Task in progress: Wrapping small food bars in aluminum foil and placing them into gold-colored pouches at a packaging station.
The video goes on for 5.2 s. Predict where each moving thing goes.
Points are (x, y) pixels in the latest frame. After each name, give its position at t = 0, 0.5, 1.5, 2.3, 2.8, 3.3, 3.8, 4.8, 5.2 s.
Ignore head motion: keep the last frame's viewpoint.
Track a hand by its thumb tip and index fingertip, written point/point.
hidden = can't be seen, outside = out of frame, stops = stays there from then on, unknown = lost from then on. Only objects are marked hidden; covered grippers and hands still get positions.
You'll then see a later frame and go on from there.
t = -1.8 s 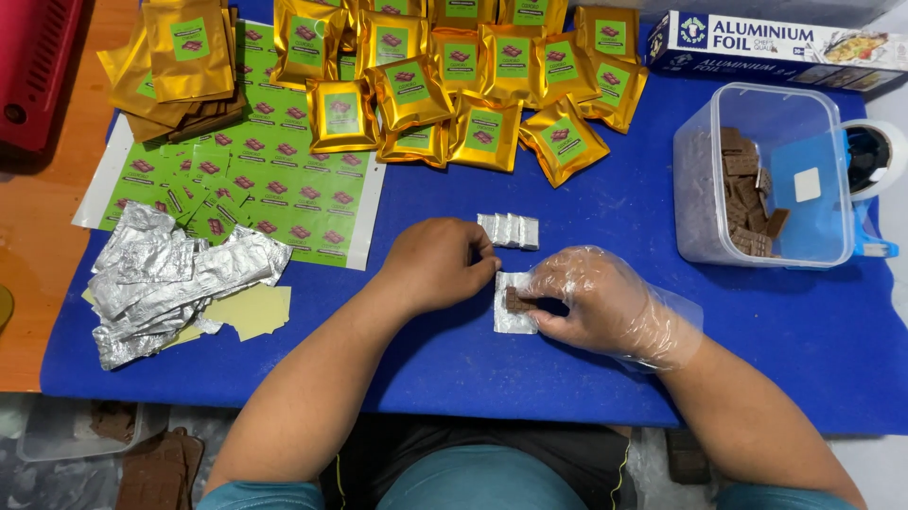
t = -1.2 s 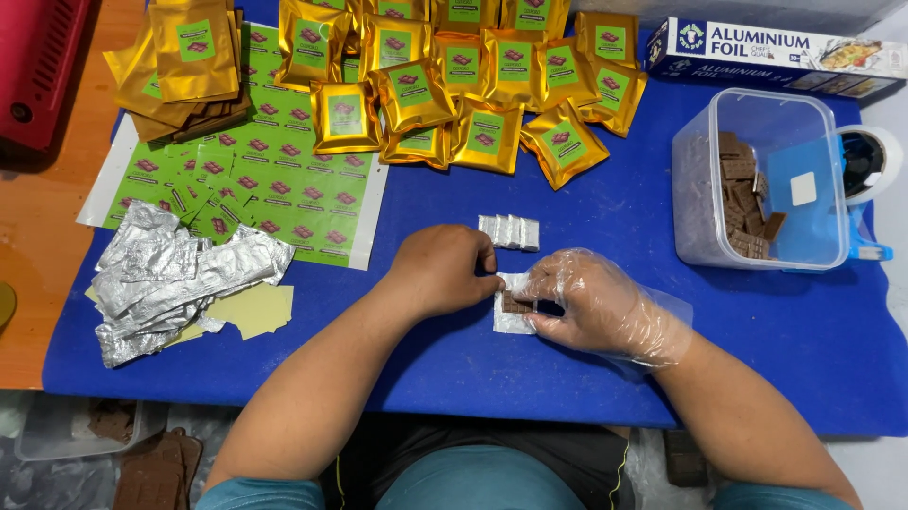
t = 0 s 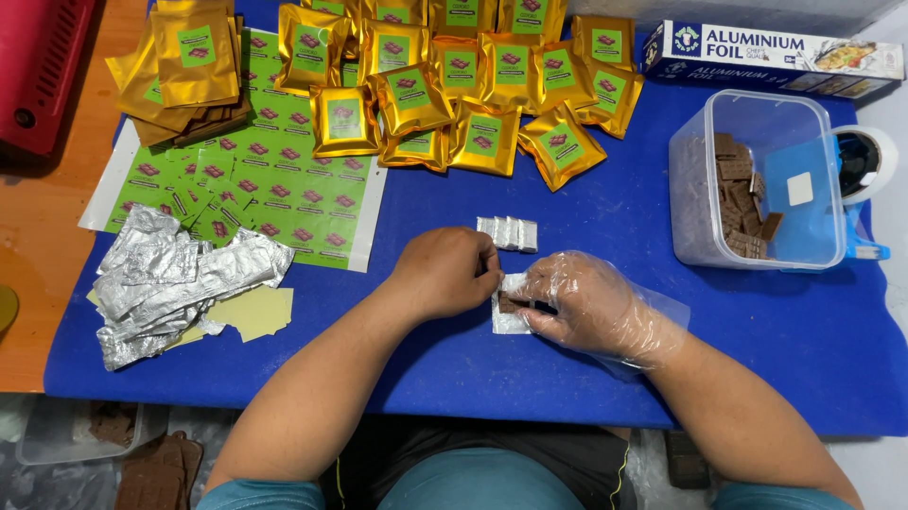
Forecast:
left hand: (492, 271)/(488, 272) (496, 281)/(493, 266) (493, 279)/(498, 257) (497, 289)/(505, 264) (497, 291)/(493, 287) (495, 292)/(489, 291) (499, 305)/(498, 290) (505, 314)/(504, 301) (503, 313)/(501, 309)
right hand: (519, 312)/(518, 299) (524, 310)/(523, 299) (525, 307)/(523, 300) (527, 309)/(524, 300) (526, 308)/(518, 297) (517, 314)/(519, 273) (518, 312)/(527, 291) (520, 311)/(535, 303) (527, 313)/(531, 310)

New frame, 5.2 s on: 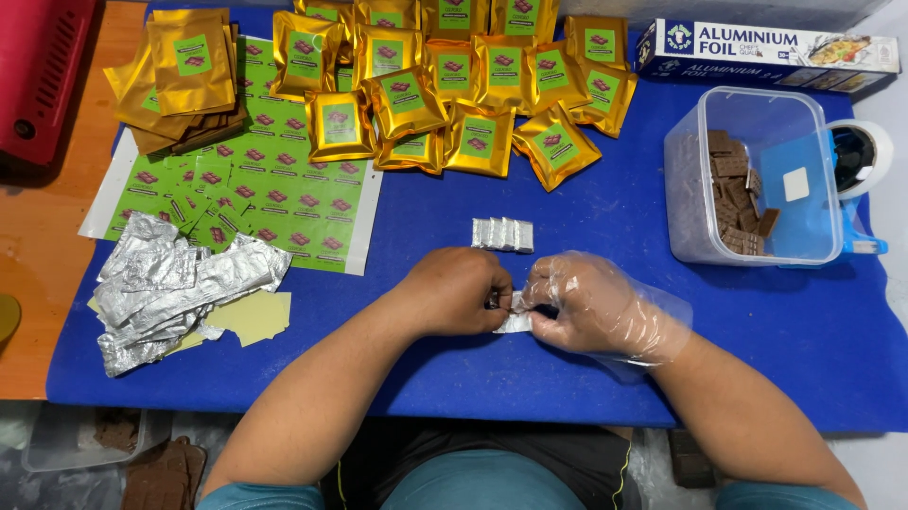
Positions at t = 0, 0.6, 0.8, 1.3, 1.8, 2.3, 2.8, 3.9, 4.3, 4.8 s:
left hand: (500, 314)/(498, 310) (500, 310)/(499, 305) (503, 306)/(501, 292) (503, 306)/(499, 296) (502, 305)/(500, 297) (502, 308)/(498, 296) (500, 328)/(497, 310) (506, 310)/(498, 304) (506, 320)/(501, 308) (509, 309)/(507, 288)
right hand: (524, 313)/(528, 310) (521, 291)/(520, 279) (521, 287)/(521, 275) (525, 285)/(526, 272) (525, 278)/(525, 272) (542, 300)/(545, 300) (544, 300)/(551, 299) (543, 301)/(541, 301) stops

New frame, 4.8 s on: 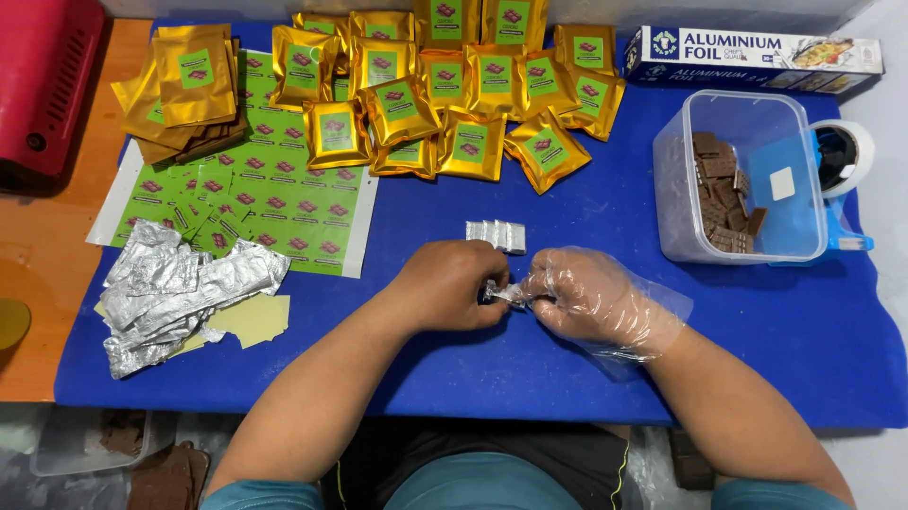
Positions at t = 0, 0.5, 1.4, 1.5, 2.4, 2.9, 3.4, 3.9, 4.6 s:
left hand: (501, 308)/(499, 288) (505, 305)/(503, 285) (506, 291)/(500, 284) (504, 289)/(500, 286) (498, 302)/(495, 280) (498, 306)/(491, 285) (497, 298)/(490, 293) (500, 288)/(496, 286) (502, 281)/(499, 278)
right hand: (537, 301)/(532, 302) (538, 301)/(533, 299) (517, 302)/(521, 287) (519, 300)/(521, 285) (512, 303)/(518, 286) (511, 302)/(523, 288) (508, 296)/(517, 296) (512, 288)/(523, 293) (514, 284)/(526, 290)

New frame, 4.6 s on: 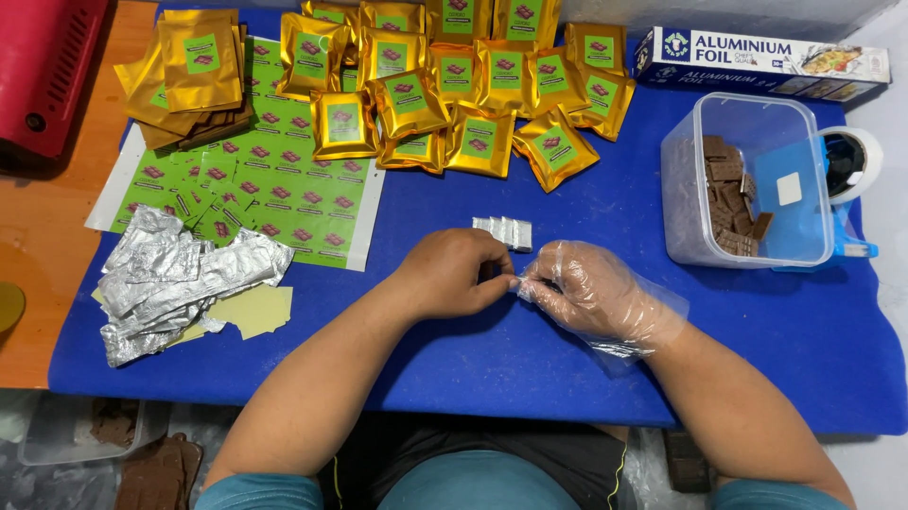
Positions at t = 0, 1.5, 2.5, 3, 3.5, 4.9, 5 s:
small aluminum foil wrapper: (518, 282) (520, 284) (526, 278) (534, 241) (532, 248) (529, 258) (528, 258)
left hand: (509, 278)/(506, 276) (508, 287)/(505, 286) (519, 278)/(514, 275) (508, 237)/(510, 244) (520, 252)/(516, 256) (520, 260)/(511, 263) (521, 261)/(511, 262)
right hand: (520, 281)/(532, 289) (522, 268)/(533, 280) (527, 270)/(538, 288) (533, 246)/(550, 266) (532, 242)/(546, 276) (527, 263)/(536, 271) (526, 263)/(534, 271)

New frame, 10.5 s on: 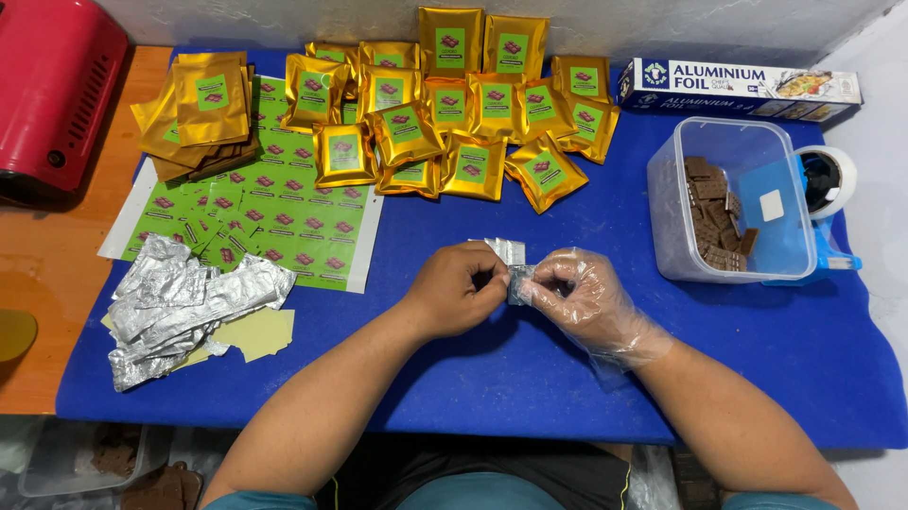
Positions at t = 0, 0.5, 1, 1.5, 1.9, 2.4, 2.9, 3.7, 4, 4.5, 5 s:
left hand: (504, 277)/(504, 290) (509, 292)/(507, 287) (517, 292)/(509, 286) (516, 280)/(506, 292) (516, 284)/(505, 295) (517, 288)/(505, 297) (515, 287)/(503, 296) (517, 282)/(505, 290) (518, 280)/(508, 288) (518, 292)/(509, 296) (523, 295)/(513, 304)
right hand: (518, 282)/(533, 292) (521, 281)/(535, 288) (522, 277)/(532, 288) (523, 275)/(533, 294) (530, 268)/(540, 296) (531, 284)/(537, 293) (529, 287)/(529, 290) (521, 293)/(537, 295) (520, 294)/(541, 294) (520, 284)/(532, 286) (519, 284)/(528, 286)

